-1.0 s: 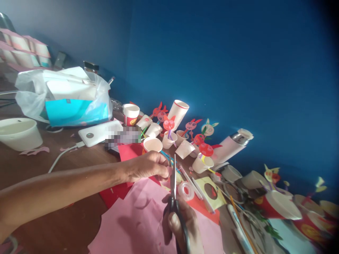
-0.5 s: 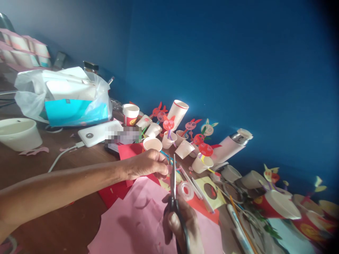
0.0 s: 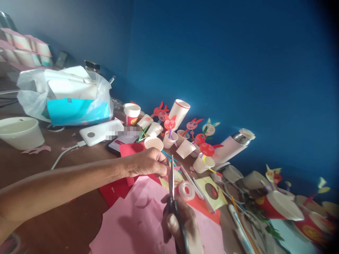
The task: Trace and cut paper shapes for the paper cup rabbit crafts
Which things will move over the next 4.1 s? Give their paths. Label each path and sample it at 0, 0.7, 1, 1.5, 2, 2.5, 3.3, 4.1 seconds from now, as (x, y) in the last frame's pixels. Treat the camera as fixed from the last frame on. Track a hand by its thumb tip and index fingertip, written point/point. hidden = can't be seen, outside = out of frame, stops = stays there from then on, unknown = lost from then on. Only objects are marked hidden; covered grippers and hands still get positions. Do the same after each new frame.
left hand: (165, 175)/(162, 175) (166, 175)/(165, 176) (166, 176)/(166, 177) (165, 175)/(166, 176) (172, 174)/(168, 176) (171, 173)/(169, 173) (168, 171)/(166, 173) (170, 169)/(168, 170)

